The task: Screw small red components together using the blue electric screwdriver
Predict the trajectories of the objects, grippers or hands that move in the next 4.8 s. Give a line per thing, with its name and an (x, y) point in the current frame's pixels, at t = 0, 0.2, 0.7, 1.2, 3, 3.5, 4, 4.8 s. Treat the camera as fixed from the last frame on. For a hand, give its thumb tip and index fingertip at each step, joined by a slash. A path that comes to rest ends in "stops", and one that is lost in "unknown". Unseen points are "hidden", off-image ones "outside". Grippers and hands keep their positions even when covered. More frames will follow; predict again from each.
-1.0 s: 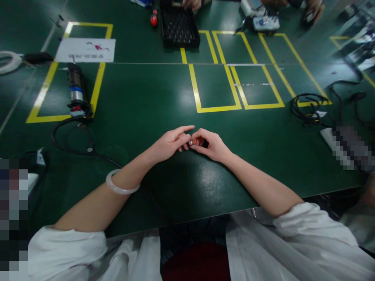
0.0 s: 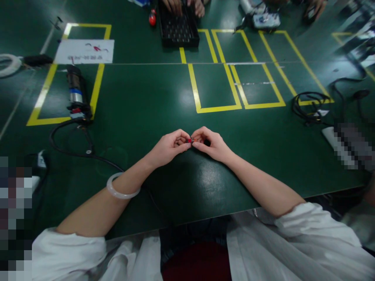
black and blue electric screwdriver: (76, 91) (76, 91) (76, 91) (76, 91) (76, 91) hidden hidden (190, 119)

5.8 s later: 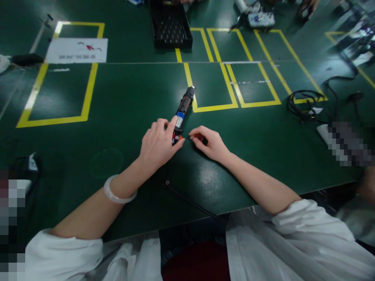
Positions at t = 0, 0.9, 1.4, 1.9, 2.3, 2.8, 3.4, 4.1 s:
black and blue electric screwdriver: (181, 116) (67, 93) (62, 94) stops
small red component: (178, 138) (75, 114) (74, 113) (136, 130) (188, 144) (189, 143) stops
left hand: (181, 139)/(175, 117) (90, 113)/(65, 104) (88, 119)/(58, 105) unknown
right hand: (194, 139)/(189, 138) (193, 140)/(189, 141) (193, 140)/(189, 141) (192, 141)/(189, 142) (190, 146)/(185, 137) (189, 147)/(188, 144) (190, 144)/(189, 139) (190, 144)/(190, 139)

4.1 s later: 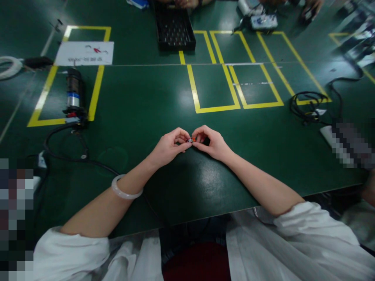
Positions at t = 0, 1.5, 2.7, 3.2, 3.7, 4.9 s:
black and blue electric screwdriver: (74, 94) (74, 94) (111, 95) (185, 117) (190, 119) hidden
left hand: (194, 145)/(189, 141) (186, 135)/(185, 135) (131, 117)/(117, 103) (184, 143)/(181, 120) (191, 146)/(186, 123) unknown

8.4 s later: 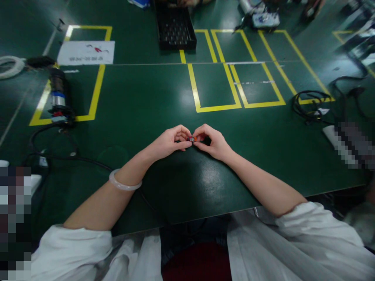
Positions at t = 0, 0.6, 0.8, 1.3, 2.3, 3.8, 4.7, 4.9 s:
black and blue electric screwdriver: (60, 95) (60, 95) (60, 95) (60, 95) (58, 94) (188, 115) stops
left hand: (193, 146)/(191, 138) (192, 146)/(191, 138) (192, 147)/(191, 139) (193, 147)/(192, 139) (92, 110)/(54, 102) (189, 145)/(186, 122) (190, 144)/(185, 121) (191, 140)/(185, 119)

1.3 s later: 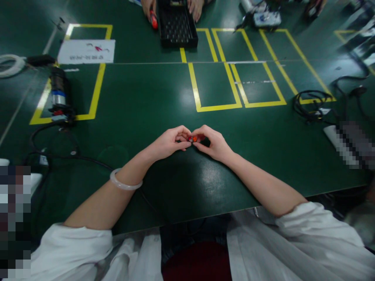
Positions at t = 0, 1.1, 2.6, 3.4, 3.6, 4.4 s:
black and blue electric screwdriver: (60, 94) (58, 93) (188, 115) (189, 114) (189, 114) hidden
left hand: (193, 146)/(193, 139) (93, 109)/(55, 101) (189, 145)/(186, 121) (191, 144)/(185, 120) (191, 139)/(186, 118) unknown

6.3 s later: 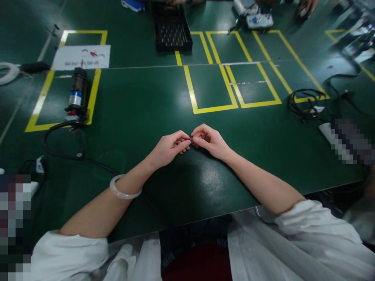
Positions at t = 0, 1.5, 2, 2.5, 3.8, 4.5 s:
black and blue electric screwdriver: (77, 94) (77, 94) hidden hidden (190, 119) (188, 117)
right hand: (191, 141)/(193, 138) (192, 143)/(192, 138) (192, 141)/(192, 137) (193, 142)/(194, 137) (196, 144)/(193, 143) (201, 143)/(195, 141)

